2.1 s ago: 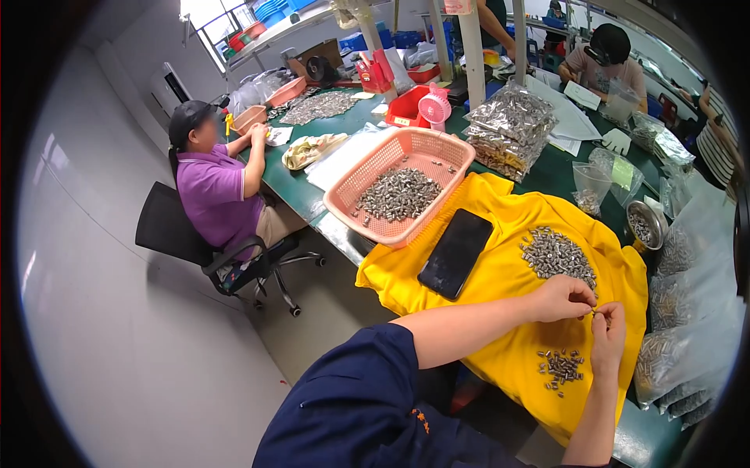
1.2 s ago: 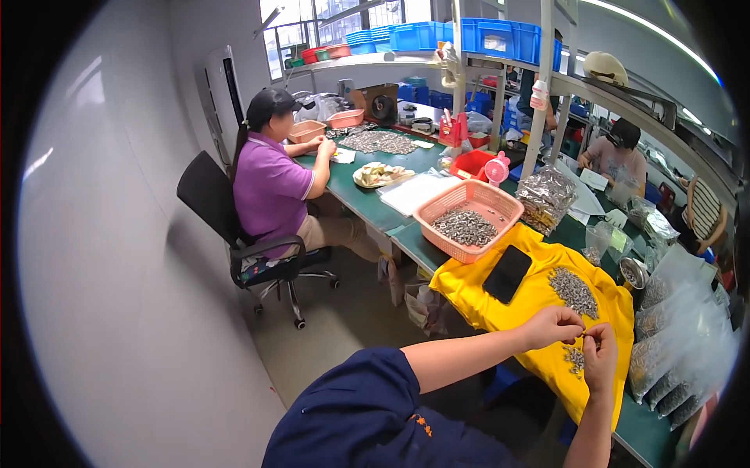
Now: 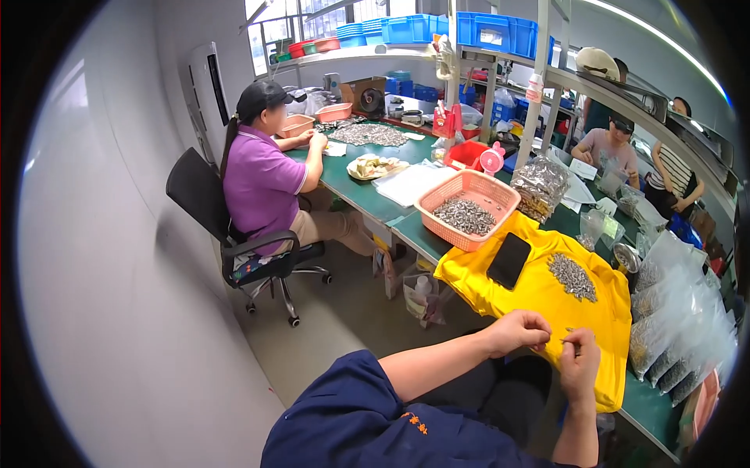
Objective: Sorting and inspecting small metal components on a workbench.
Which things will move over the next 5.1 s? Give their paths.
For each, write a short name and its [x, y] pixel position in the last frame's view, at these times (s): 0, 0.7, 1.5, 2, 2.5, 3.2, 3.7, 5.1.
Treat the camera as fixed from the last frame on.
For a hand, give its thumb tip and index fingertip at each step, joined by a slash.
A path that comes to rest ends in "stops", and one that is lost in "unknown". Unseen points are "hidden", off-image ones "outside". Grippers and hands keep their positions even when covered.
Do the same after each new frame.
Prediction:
thin metal gauge pin: [562, 339] [559, 351] [537, 346] [537, 346] [612, 294] [598, 304] stops
left hand: [545, 335]/[547, 334] [524, 356]/[527, 355] [501, 385]/[503, 384] [498, 386]/[500, 385] [586, 309]/[588, 309] [589, 301]/[593, 300] stops
right hand: [572, 344]/[572, 342] [564, 354]/[565, 352] [541, 349]/[542, 347] [542, 346]/[541, 344] [613, 298]/[613, 295] [602, 304]/[601, 303] stops

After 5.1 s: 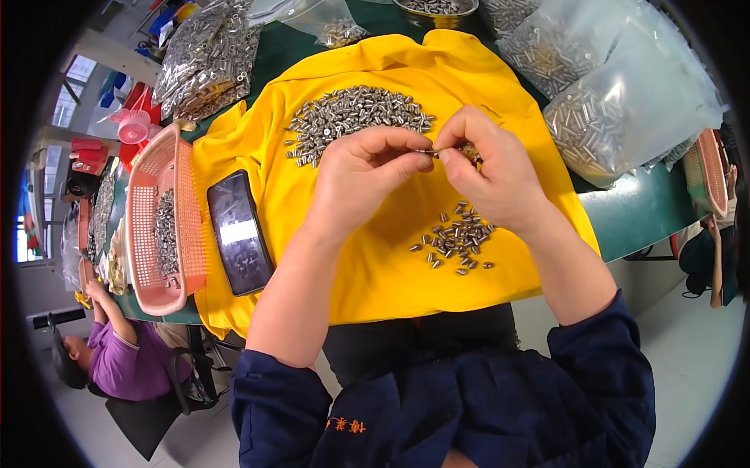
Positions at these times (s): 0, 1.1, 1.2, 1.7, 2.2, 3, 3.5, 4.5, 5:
thin metal gauge pin: [436, 153] [438, 144] [441, 144] [438, 154] [437, 153] [438, 155] [445, 136] [440, 160] [438, 157]
small silver metal cap: hidden [416, 141] [424, 144] [428, 149] [431, 153] [431, 154] [407, 131] [432, 160] [431, 158]
right hand: [448, 152]/[448, 143] [453, 144]/[452, 136] [452, 145]/[451, 138] [448, 153]/[448, 146] [447, 151]/[448, 146] [447, 153]/[446, 148] [460, 136]/[458, 131] [450, 160]/[450, 153] [447, 156]/[448, 148]

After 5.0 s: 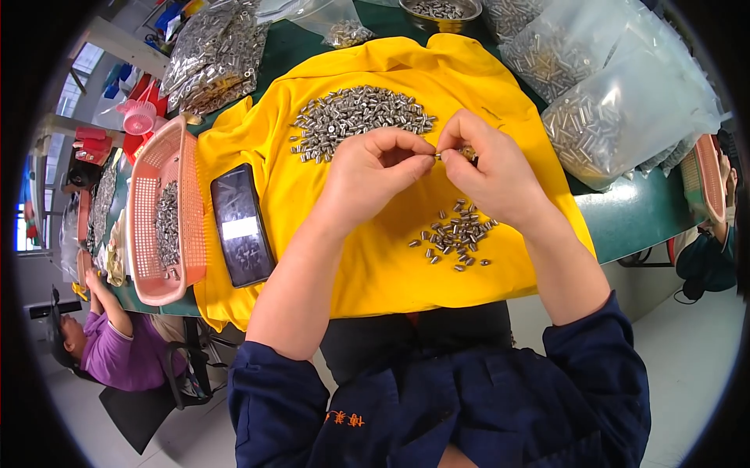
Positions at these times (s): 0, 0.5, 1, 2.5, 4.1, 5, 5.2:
thin metal gauge pin: [439, 156] [439, 155] [438, 158] [438, 151] [440, 150] [462, 124] [448, 134]
left hand: [425, 161]/[427, 150] [419, 160]/[423, 148] [422, 162]/[426, 150] [418, 156]/[419, 143] [417, 149]/[421, 138] [426, 197]/[438, 184] [392, 152]/[396, 140]
right hand: [448, 155]/[450, 147] [452, 156]/[452, 146] [449, 160]/[450, 151] [451, 153]/[448, 146] [448, 148]/[447, 143] [471, 125]/[469, 123] [458, 135]/[457, 130]

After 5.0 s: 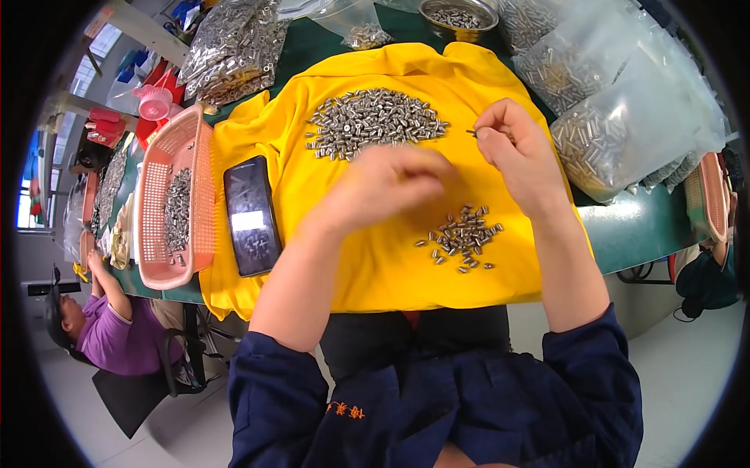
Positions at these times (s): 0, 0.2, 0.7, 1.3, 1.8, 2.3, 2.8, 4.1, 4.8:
thin metal gauge pin: [473, 132] [459, 141] [448, 156] [444, 161] [455, 145] [450, 148] [451, 155] [464, 154] [450, 150]
small silver metal cap: hidden hidden [427, 150] [438, 160] [424, 140] [435, 148] [442, 153] hidden hidden
left hand: [434, 201]/[447, 188] [404, 155]/[408, 144] [416, 153]/[424, 144] [429, 161]/[434, 152] [415, 147]/[425, 138] [424, 148]/[430, 139] [429, 152]/[433, 143] [411, 151]/[413, 145] [423, 142]/[435, 137]
right hand: [481, 134]/[480, 131] [469, 142]/[468, 138] [458, 152]/[457, 148] [453, 163]/[453, 158] [465, 146]/[465, 141] [459, 151]/[458, 146] [460, 158]/[459, 153] [471, 156]/[470, 152] [459, 150]/[458, 148]

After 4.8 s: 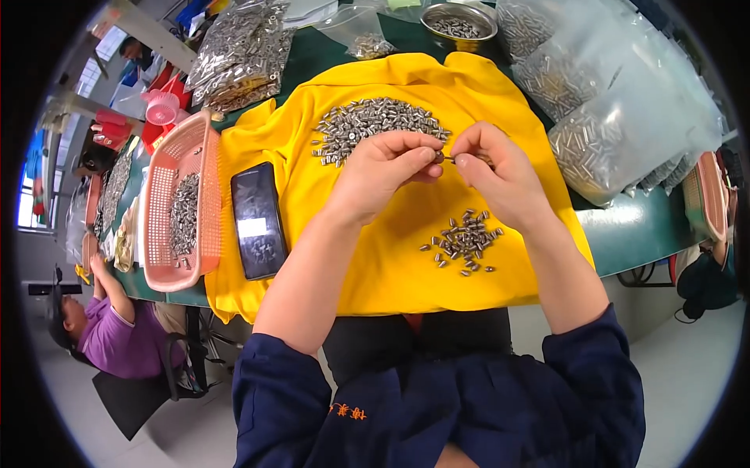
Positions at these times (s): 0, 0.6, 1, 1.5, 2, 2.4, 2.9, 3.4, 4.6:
thin metal gauge pin: [451, 158] [449, 167] [459, 158] [496, 133] [479, 151] [485, 150] [455, 166] [447, 167] [447, 162]
small silver metal cap: hidden hidden hidden hidden [464, 160] [475, 154] [449, 165] [442, 165] [438, 160]
left hand: [426, 151]/[437, 145] [438, 169]/[442, 158] [443, 163]/[448, 156] [449, 150]/[450, 147] [457, 164]/[459, 157] [459, 164]/[457, 159] [444, 163]/[451, 156] [435, 164]/[442, 157] [436, 166]/[442, 154]
right hand: [461, 158]/[459, 157] [460, 169]/[459, 164] [464, 159]/[462, 159] [502, 139]/[498, 136] [486, 152]/[483, 150] [481, 155]/[477, 155] [462, 168]/[462, 160] [455, 168]/[453, 162] [457, 163]/[455, 156]

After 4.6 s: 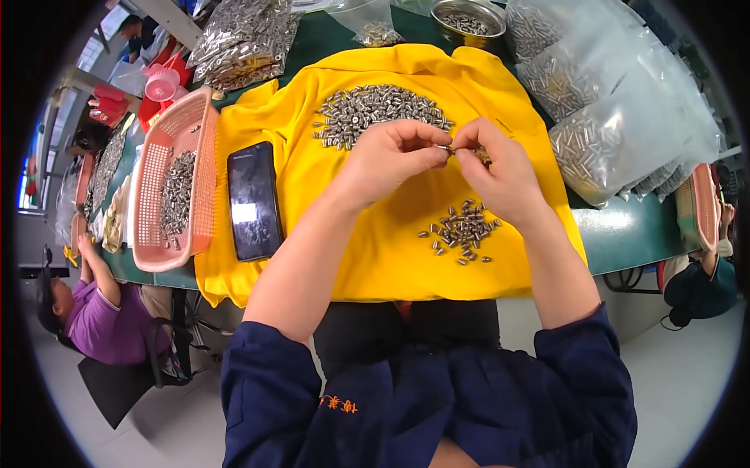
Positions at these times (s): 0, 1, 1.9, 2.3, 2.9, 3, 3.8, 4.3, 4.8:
thin metal gauge pin: [454, 151] [457, 159] [456, 158] [461, 156] [464, 156] [462, 159] [471, 164] [461, 151] [463, 140]
small silver metal cap: [444, 149] [452, 158] [448, 155] [455, 155] [459, 155] [453, 157] hidden hidden hidden
left hand: [442, 154]/[448, 144] [443, 161]/[447, 151] [443, 156]/[446, 148] [447, 159]/[449, 147] [446, 159]/[449, 146] [451, 161]/[454, 148] [455, 77]/[443, 73] [379, 40]/[377, 28] [325, 146]/[318, 142]
right hand: [463, 153]/[462, 146] [466, 161]/[468, 155] [466, 159]/[466, 153] [470, 157]/[472, 149] [473, 156]/[474, 149] [472, 159]/[473, 152] [475, 169]/[478, 160] [467, 158]/[472, 149] [472, 145]/[470, 137]

